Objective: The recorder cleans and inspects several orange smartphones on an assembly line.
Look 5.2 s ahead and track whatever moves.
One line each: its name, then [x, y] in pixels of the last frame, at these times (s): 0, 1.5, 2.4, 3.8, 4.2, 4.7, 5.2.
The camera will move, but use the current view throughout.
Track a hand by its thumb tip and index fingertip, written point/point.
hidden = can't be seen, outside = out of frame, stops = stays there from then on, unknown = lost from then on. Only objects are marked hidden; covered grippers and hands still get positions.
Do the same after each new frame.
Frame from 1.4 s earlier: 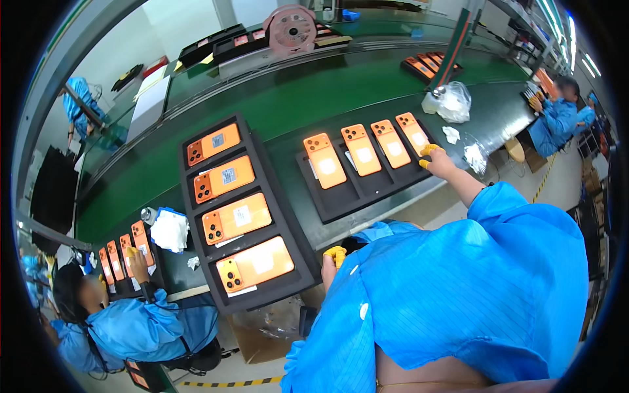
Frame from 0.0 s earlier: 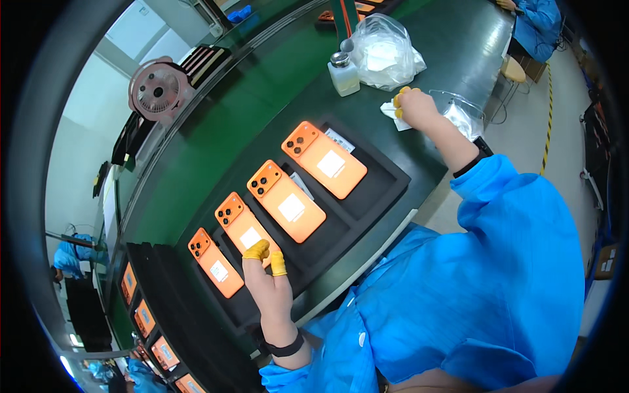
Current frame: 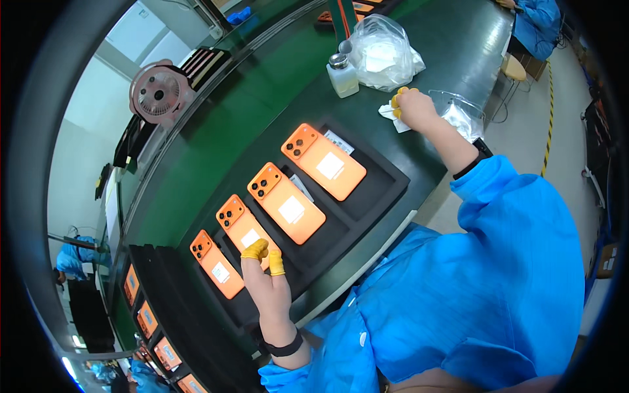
white cleaning wipe: [400, 120] [352, 165] [332, 168] [435, 76] stops
white cleaning wipe: hidden hidden hidden hidden hidden [377, 46] [315, 167]
left hand: [275, 252]/[266, 246] [321, 177]/[327, 169] [263, 213]/[283, 204] [298, 218]/[313, 209] [282, 234]/[298, 222] [282, 233]/[298, 222] [318, 207]/[296, 187]
right hand: [399, 109]/[400, 104] [350, 178]/[350, 164] [335, 181]/[329, 180] [415, 57]/[418, 45] [383, 50]/[383, 49] [381, 41]/[383, 37] [326, 147]/[324, 142]

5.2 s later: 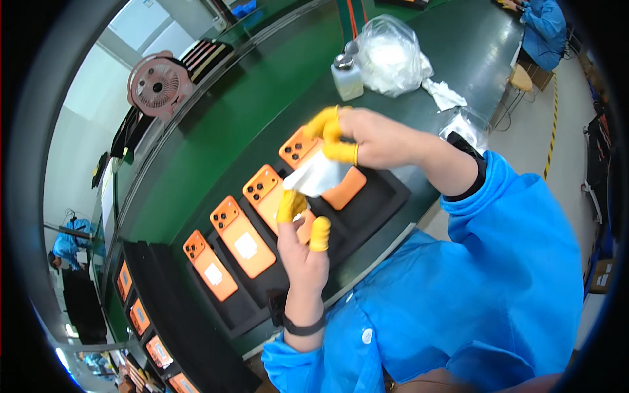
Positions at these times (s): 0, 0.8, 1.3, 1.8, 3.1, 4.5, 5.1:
orange smartphone: [322, 167] [322, 167] [322, 167] [326, 165] [323, 164] [287, 152] [289, 155]
white cleaning wipe: [316, 175] [338, 227] [355, 44] [342, 60] [340, 63] [306, 161] [315, 173]
left hand: [317, 216]/[295, 194] [322, 222]/[316, 216] [205, 198]/[177, 189] [320, 178]/[332, 150] [339, 188]/[348, 178] [324, 167]/[262, 134] [324, 166]/[262, 133]
right hand: [329, 155]/[327, 148] [330, 225]/[320, 215] [356, 41]/[352, 36] [339, 59]/[342, 55] [340, 60]/[343, 59] [311, 179]/[307, 165] [316, 181]/[313, 169]

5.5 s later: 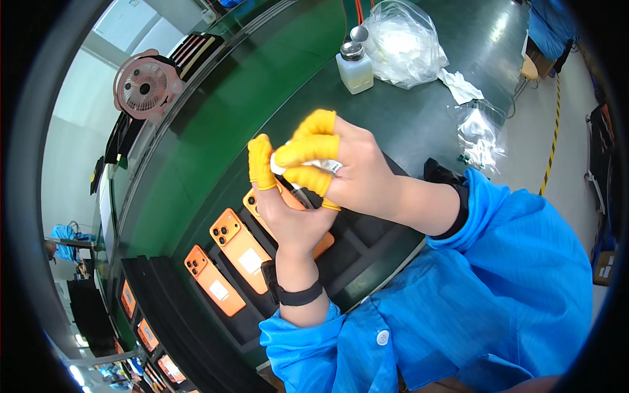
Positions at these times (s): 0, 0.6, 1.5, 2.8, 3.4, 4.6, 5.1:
orange smartphone: [295, 187] [321, 166] stops
orange smartphone: [288, 218] [288, 218] [288, 218] [286, 216] [255, 218] [261, 220] [264, 213]
white cleaning wipe: [295, 164] [392, 145] [350, 36] [340, 102] [267, 188] [257, 207] [292, 229]
left hand: [337, 178]/[271, 142] [342, 206]/[357, 165] [347, 242]/[323, 193] [298, 243]/[307, 229] [283, 225]/[228, 183] [306, 221]/[249, 186] [302, 218]/[242, 185]
right hand: [293, 172]/[286, 157] [410, 130]/[375, 124] [351, 34]/[350, 30] [337, 105]/[333, 93] [272, 196]/[260, 182] [269, 218]/[258, 204] [302, 238]/[293, 227]

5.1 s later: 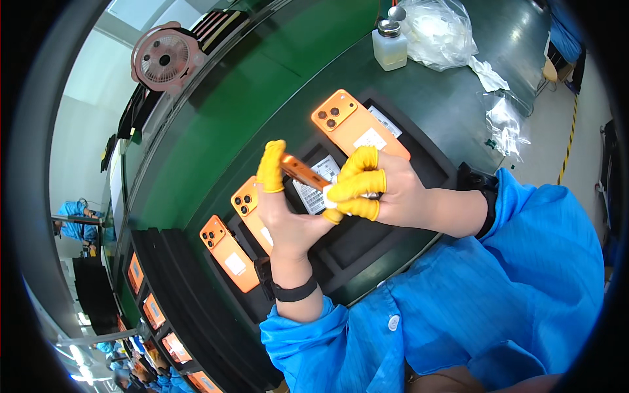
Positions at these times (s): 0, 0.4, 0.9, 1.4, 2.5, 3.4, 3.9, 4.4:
orange smartphone: [255, 213] [255, 213] [255, 213] [255, 213] [267, 223] [269, 237] [261, 245] [253, 254]
white cleaning wipe: [332, 195] [366, 163] [368, 147] [365, 148] [352, 119] [302, 236] [257, 245] [301, 253]
left hand: [339, 186]/[280, 146] [333, 188]/[276, 149] [318, 203]/[331, 162] [257, 245]/[274, 213] [275, 245]/[290, 231] [300, 236]/[234, 212] [326, 244]/[264, 223] [294, 252]/[211, 239]
right hand: [341, 206]/[334, 192] [379, 138]/[346, 141] [385, 132]/[355, 132] [383, 133]/[348, 131] [373, 107]/[347, 106] [321, 247]/[301, 240] [277, 255]/[261, 244] [314, 264]/[299, 254]

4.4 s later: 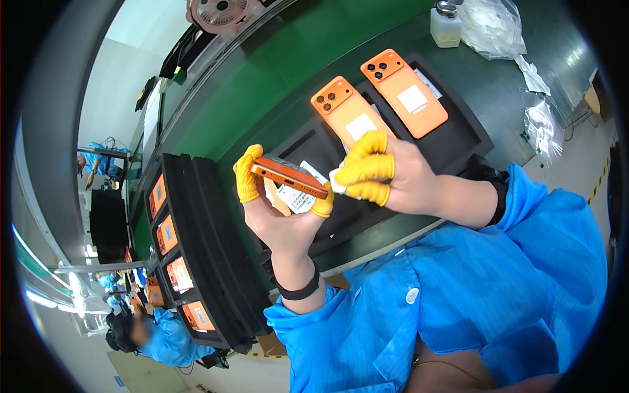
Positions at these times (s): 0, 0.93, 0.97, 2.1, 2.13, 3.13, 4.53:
orange smartphone: [290, 178] [234, 191] [237, 189] [297, 153] stops
orange smartphone: [275, 198] [275, 198] [275, 198] [259, 187] [259, 189] [268, 215] [330, 203]
white cleaning wipe: [339, 181] hidden hidden [367, 192] [368, 189] [360, 167] [356, 219]
left hand: [330, 183]/[254, 154] [270, 189]/[197, 181] [272, 187]/[202, 176] [266, 211]/[275, 191] [267, 209]/[276, 190] [308, 208]/[229, 169] [375, 215]/[313, 181]
right hand: [349, 196]/[338, 179] [319, 190]/[320, 185] [319, 190]/[320, 184] [367, 189]/[363, 182] [369, 187]/[363, 181] [366, 169]/[359, 155] [354, 233]/[349, 218]

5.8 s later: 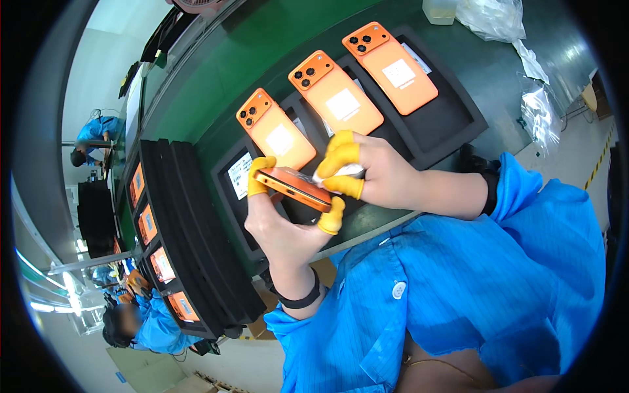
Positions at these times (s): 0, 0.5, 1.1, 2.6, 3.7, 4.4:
orange smartphone: [294, 189] [235, 175] [242, 179] stops
white cleaning wipe: [532, 63] [532, 63] [532, 63] [532, 63] [481, 57] [477, 25]
white cleaning wipe: [336, 174] [371, 141] [472, 18] [453, 77] [402, 83] [402, 90]
left hand: [338, 190]/[276, 163] [263, 188]/[216, 158] [246, 212]/[254, 186] [376, 92]/[371, 81] [390, 92]/[386, 83] [384, 91]/[379, 76]
right hand: [324, 187]/[319, 174] [387, 115]/[354, 119] [493, 21]/[472, 5] [466, 66]/[458, 55] [496, 48]/[486, 44] [404, 56]/[391, 40]

